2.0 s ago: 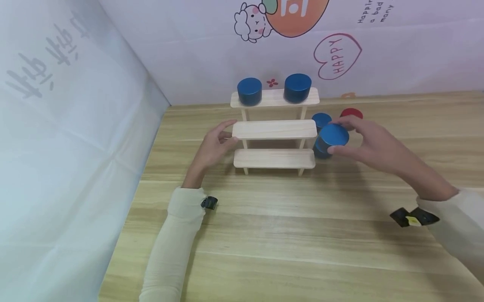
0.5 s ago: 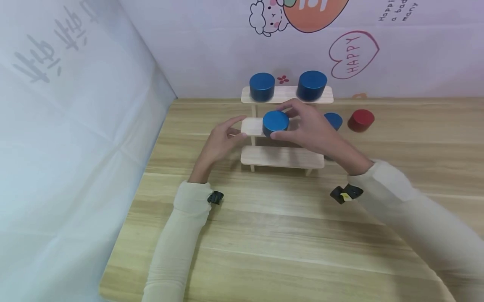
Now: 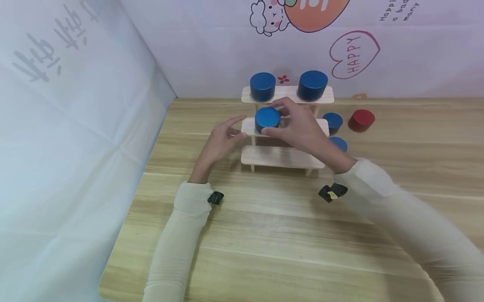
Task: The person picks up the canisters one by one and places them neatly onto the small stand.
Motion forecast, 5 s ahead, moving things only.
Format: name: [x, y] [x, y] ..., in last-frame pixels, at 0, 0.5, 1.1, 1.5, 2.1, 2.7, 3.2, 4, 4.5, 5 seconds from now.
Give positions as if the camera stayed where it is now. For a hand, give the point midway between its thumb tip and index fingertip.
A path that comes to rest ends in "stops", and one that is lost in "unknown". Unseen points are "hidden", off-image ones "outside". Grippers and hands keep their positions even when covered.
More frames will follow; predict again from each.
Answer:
right hand: [272, 120] [269, 120] [268, 120] [275, 122] [294, 128] [311, 132] [323, 134] [344, 144] [351, 147] [344, 149]

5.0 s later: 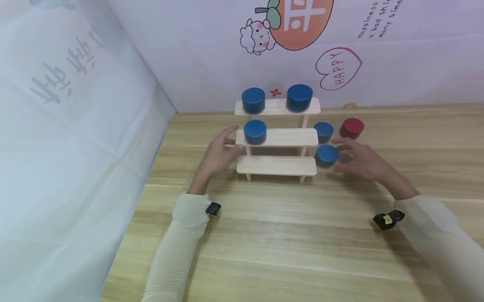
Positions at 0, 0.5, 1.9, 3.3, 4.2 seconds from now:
blue round canister: [327, 156] [327, 156] [335, 144] [306, 132] [299, 132]
right hand: [334, 155] [330, 155] [339, 142] [312, 128] [307, 129]

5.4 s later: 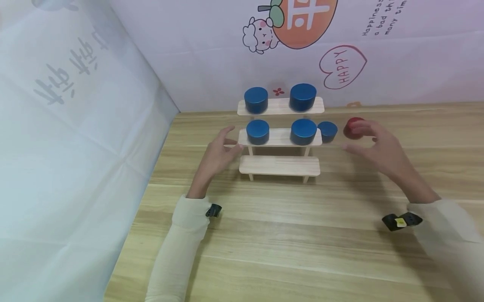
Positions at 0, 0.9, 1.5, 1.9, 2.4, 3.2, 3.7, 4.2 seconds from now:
red round canister: [355, 128] [355, 128] [355, 128] [355, 128] [356, 128] [358, 136] [345, 146] [327, 155]
left hand: [244, 135] [246, 154] [250, 162] stops
right hand: [352, 135] [377, 134] [376, 128] [370, 125] [361, 125] [364, 133] [351, 142] [332, 154]

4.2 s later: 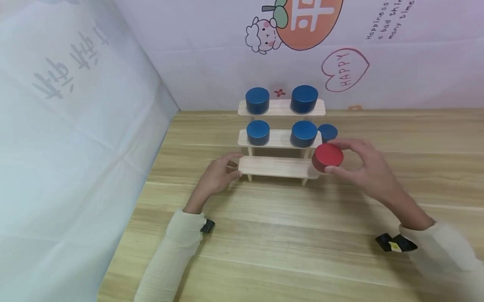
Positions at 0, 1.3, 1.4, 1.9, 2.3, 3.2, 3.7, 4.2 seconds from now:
red round canister: [327, 158] [264, 164] [261, 164] [258, 162] stops
right hand: [332, 157] [267, 164] [264, 163] [262, 162] [263, 162] [317, 167] [342, 156] [354, 150]

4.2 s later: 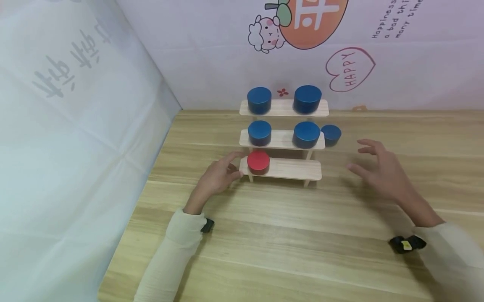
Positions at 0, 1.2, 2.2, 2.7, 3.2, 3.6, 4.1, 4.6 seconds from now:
blue round canister: [330, 135] [330, 135] [332, 136] [342, 141] [346, 150] [341, 160] [320, 166] [307, 168]
right hand: [358, 152] [338, 133] [337, 132] [347, 136] [353, 146] [346, 156] [325, 164] [313, 166]

